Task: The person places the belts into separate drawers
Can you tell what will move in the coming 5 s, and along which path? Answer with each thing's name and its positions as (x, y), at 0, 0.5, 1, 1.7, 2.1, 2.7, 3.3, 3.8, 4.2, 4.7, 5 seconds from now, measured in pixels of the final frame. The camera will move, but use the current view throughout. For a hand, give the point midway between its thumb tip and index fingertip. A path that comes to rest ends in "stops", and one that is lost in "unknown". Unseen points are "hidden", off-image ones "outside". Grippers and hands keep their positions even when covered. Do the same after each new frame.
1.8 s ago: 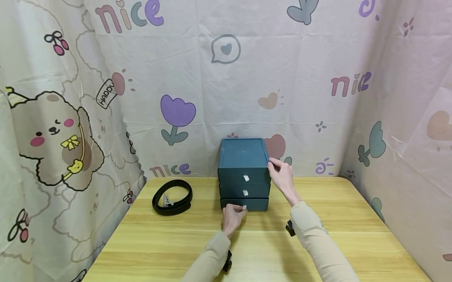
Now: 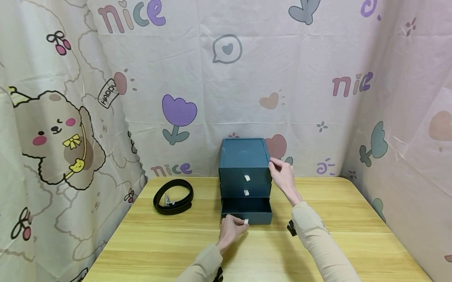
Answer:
teal drawer with white pull tab: (246, 212) (247, 214) (247, 217) (248, 220) stops
left hand: (244, 228) (244, 233) (244, 238) (246, 246) (245, 247) (246, 248) (246, 248) (244, 246) (222, 224) (189, 201) (181, 203)

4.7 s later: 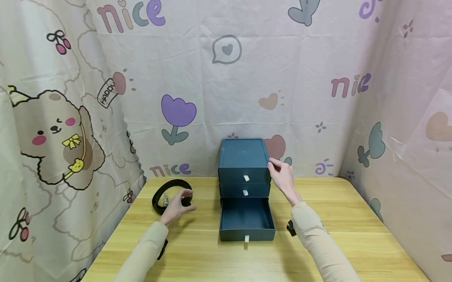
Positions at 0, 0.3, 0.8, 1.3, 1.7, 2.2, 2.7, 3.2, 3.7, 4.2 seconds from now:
coiled black belt: (172, 196) (172, 196) (172, 196) (172, 196) (173, 197) (177, 198) (186, 199) (192, 202) (201, 209) (215, 213)
left hand: (188, 201) (181, 203) (176, 205) (177, 205) (178, 206) (180, 206) (187, 208) (193, 215) (202, 223) (214, 228)

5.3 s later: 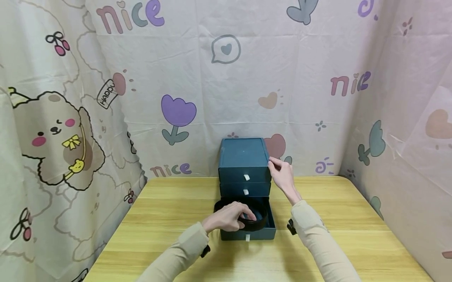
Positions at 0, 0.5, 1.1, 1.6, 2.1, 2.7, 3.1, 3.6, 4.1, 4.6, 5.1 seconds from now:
left hand: (244, 225) (250, 222) (247, 226) (247, 223) (245, 224) (243, 227) (243, 228) (244, 226) (246, 225) (243, 240) (244, 248)

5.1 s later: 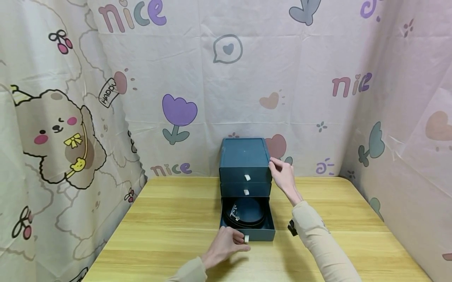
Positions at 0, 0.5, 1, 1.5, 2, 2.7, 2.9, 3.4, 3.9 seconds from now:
teal drawer with white pull tab: (246, 221) (246, 221) (247, 219) (247, 216) (246, 213) (246, 207) (246, 206) stops
left hand: (245, 247) (245, 245) (245, 240) (243, 234) (243, 227) (242, 217) (242, 214) (242, 211) (242, 210)

